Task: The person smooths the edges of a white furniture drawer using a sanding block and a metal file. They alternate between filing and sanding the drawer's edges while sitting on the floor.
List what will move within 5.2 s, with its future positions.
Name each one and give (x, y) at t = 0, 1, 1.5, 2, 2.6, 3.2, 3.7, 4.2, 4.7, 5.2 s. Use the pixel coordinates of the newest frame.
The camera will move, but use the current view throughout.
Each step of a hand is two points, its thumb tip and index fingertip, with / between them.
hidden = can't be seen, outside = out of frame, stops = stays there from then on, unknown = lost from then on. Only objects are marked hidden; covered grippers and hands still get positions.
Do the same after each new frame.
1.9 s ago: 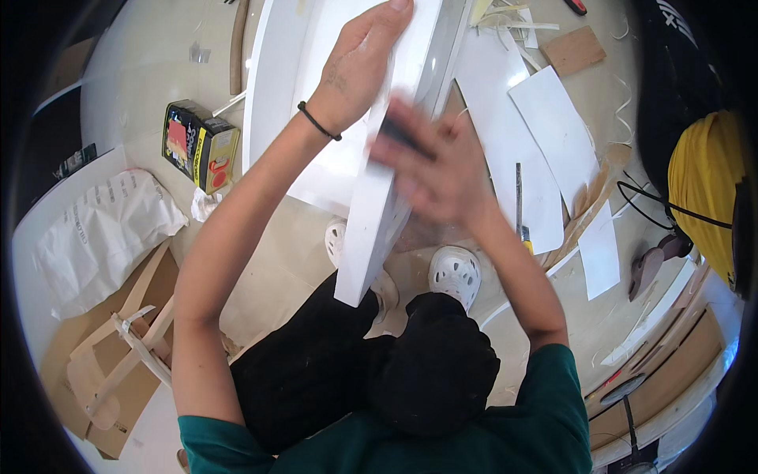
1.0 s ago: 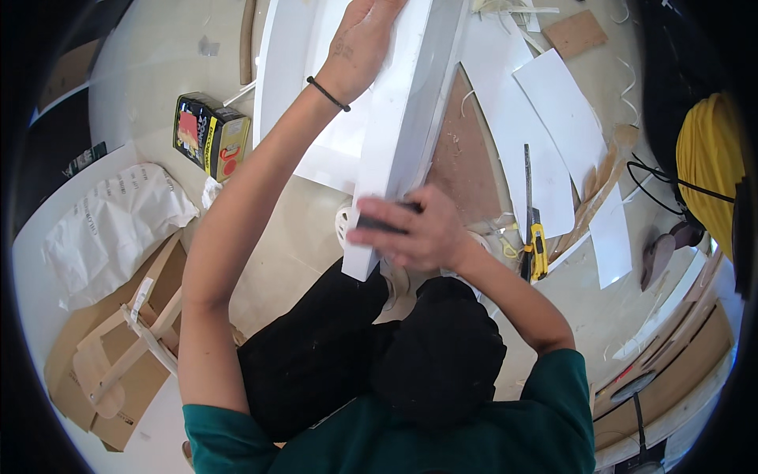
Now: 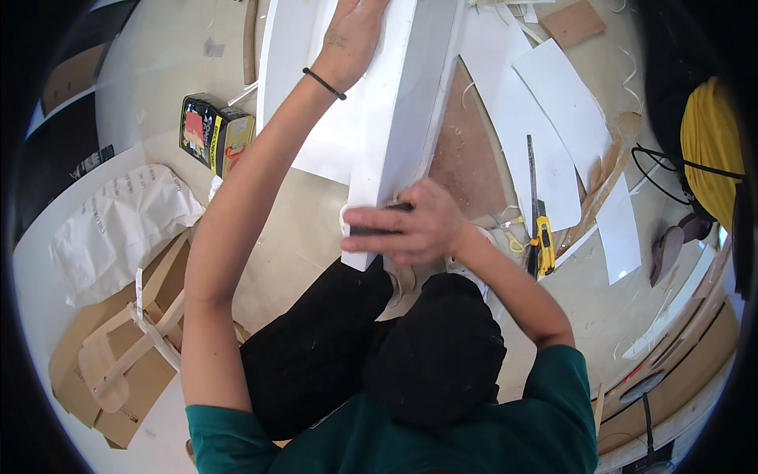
black sanding block: (379, 222) (375, 202) (532, 148) (494, 160) (455, 197) (373, 112) (493, 120) (466, 138) stops
left hand: outside outside (345, 74)/(352, 32) (375, 162)/(376, 159) (418, 78)/(370, 77) outside/(422, 12) (453, 49)/(417, 36) (397, 11)/(381, 44) (391, 50)/(367, 66) outside
right hand: (389, 236)/(347, 234) (392, 209)/(340, 207) (509, 161)/(528, 89) (486, 178)/(488, 121) (449, 209)/(458, 162) (403, 131)/(415, 72) (494, 136)/(521, 104) (537, 217)/(549, 204) (531, 224)/(544, 219) (535, 229)/(546, 219)

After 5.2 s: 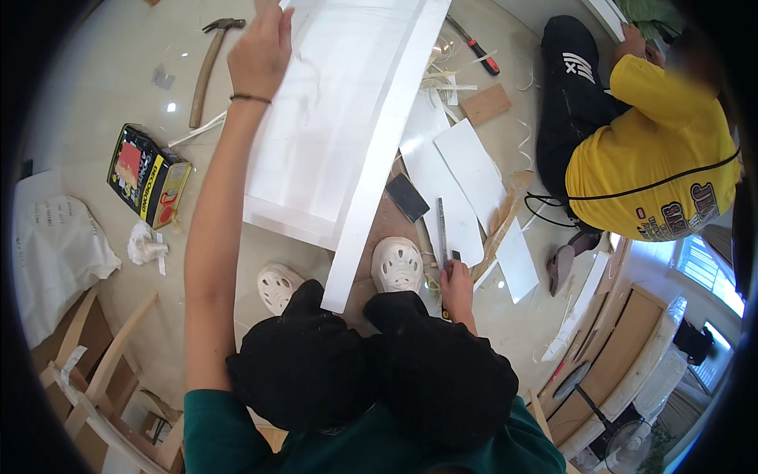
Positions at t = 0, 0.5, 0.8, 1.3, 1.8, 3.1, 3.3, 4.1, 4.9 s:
long metal file: (443, 237) (542, 209) (415, 119) (396, 121) (392, 121) (386, 112) (387, 95) (391, 120) (388, 125)
left hand: (294, 27)/(277, 30) (314, 21)/(306, 4) (406, 179)/(378, 104) (393, 181)/(377, 109) (394, 180)/(375, 112) (388, 187)/(371, 116) (389, 186)/(374, 113) (383, 184)/(365, 116) (383, 184)/(366, 115)
right hand: (444, 271)/(452, 261) (495, 259)/(492, 247) (450, 196)/(451, 184) (431, 200)/(442, 183) (426, 199)/(440, 191) (418, 175)/(434, 179) (420, 162)/(433, 166) (425, 179)/(436, 178) (419, 194)/(433, 192)

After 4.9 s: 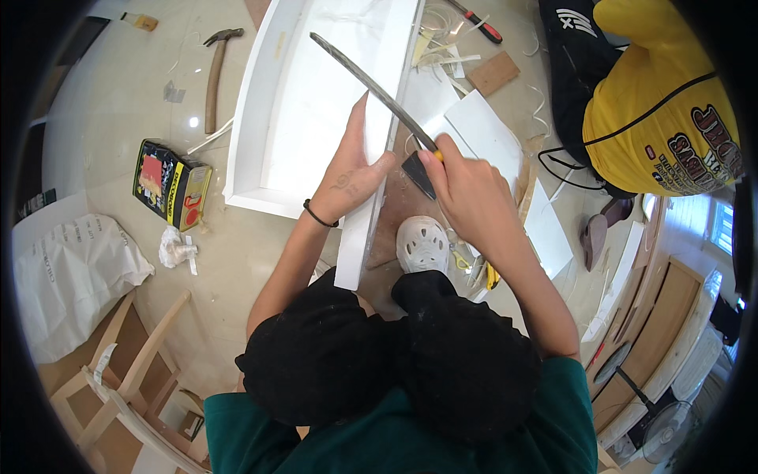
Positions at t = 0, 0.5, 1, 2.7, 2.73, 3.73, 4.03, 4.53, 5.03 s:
long metal file: (381, 95) (383, 87) (367, 83) (379, 70) (380, 69) (380, 93) (382, 91) (381, 42) (462, 92)
right hand: (425, 160)/(442, 158) (424, 149)/(440, 151) (412, 137)/(427, 142) (422, 132)/(437, 139) (420, 127)/(435, 134) (426, 156)/(439, 158) (426, 153)/(440, 155) (419, 101)/(429, 104) (472, 163)/(458, 164)

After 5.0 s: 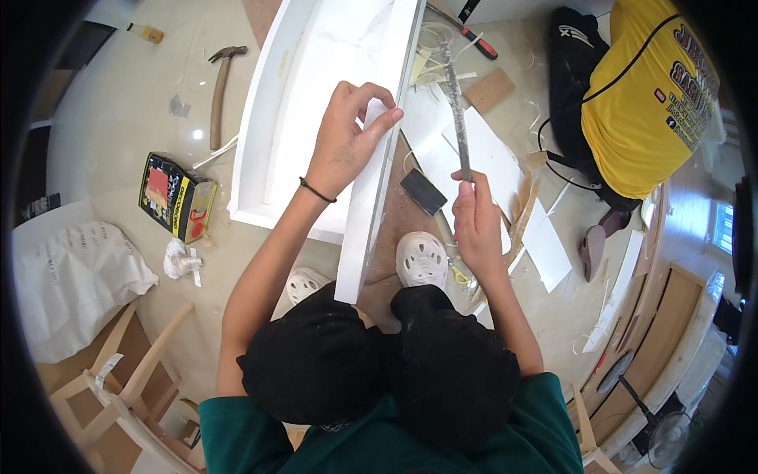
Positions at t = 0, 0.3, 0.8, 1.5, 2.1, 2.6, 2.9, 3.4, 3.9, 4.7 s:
long metal file: (457, 113) (413, 110) (368, 110) (372, 105) (375, 115) (372, 118) (369, 125) (395, 61) (440, 114) (375, 132)
left hand: (400, 119)/(387, 107) (377, 131)/(353, 109) (388, 164)/(362, 107) (392, 163)/(368, 105) (391, 161)/(366, 105) (395, 161)/(372, 107) (400, 162)/(377, 104) (405, 140)/(378, 94) (386, 154)/(360, 113) (393, 176)/(365, 120)
right hand: (466, 183)/(454, 184) (440, 178)/(440, 176) (412, 158)/(429, 162) (418, 151)/(433, 154) (421, 163)/(437, 166) (415, 172)/(432, 175) (416, 177)/(431, 179) (426, 123)/(437, 132) (454, 183)/(449, 184) (424, 192)/(433, 188)

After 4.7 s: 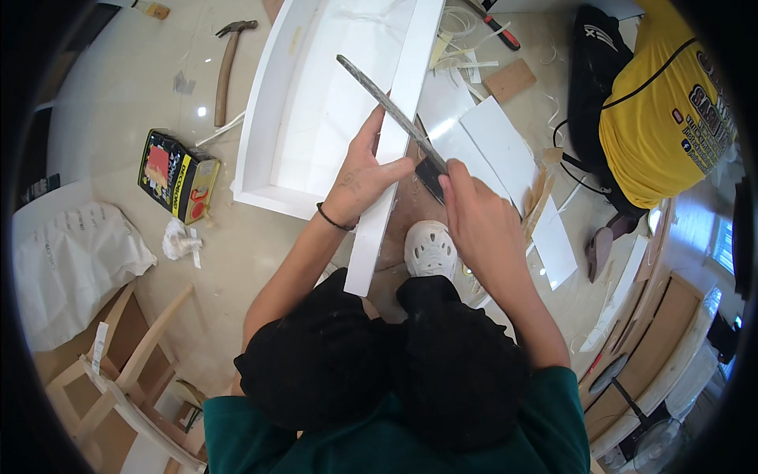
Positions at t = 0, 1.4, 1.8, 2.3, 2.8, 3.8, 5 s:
long metal file: (397, 115) (384, 102) (384, 109) (468, 75) (444, 107) (420, 66) (440, 54)
left hand: (413, 164)/(384, 102) (417, 159)/(391, 101) (415, 161)/(387, 100) (415, 93)/(394, 75) (418, 109)/(388, 81) (426, 130)/(391, 87) (439, 97)/(403, 107)
right hand: (445, 182)/(455, 179) (433, 163)/(447, 165) (434, 170)/(448, 172) (480, 154)/(478, 144) (466, 188)/(465, 180) (449, 128)/(457, 133) (465, 115)/(472, 131)

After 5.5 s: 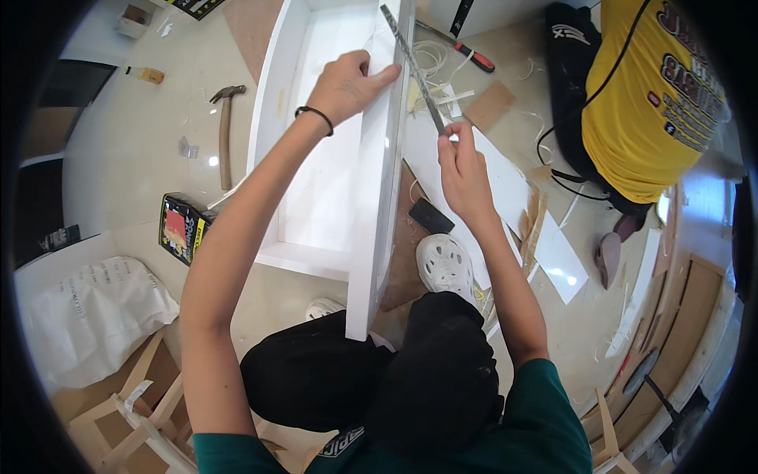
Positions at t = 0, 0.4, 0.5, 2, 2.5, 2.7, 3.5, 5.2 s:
long metal file: (417, 75) (422, 82) (409, 90) (375, 53) (386, 95) (387, 51) (409, 29) (446, 166)
left hand: (400, 70)/(365, 86) (393, 140)/(358, 141) (390, 129)/(353, 134) (352, 34)/(382, 51) (371, 34)/(377, 57) (374, 30)/(390, 46) (361, 53)/(363, 42) unknown
right hand: (444, 137)/(443, 142) (447, 145)/(433, 150) (443, 148)/(429, 154) (421, 102)/(432, 112) (431, 141)/(443, 150) (430, 111)/(442, 120) (436, 68)/(446, 82) (455, 208)/(453, 209)

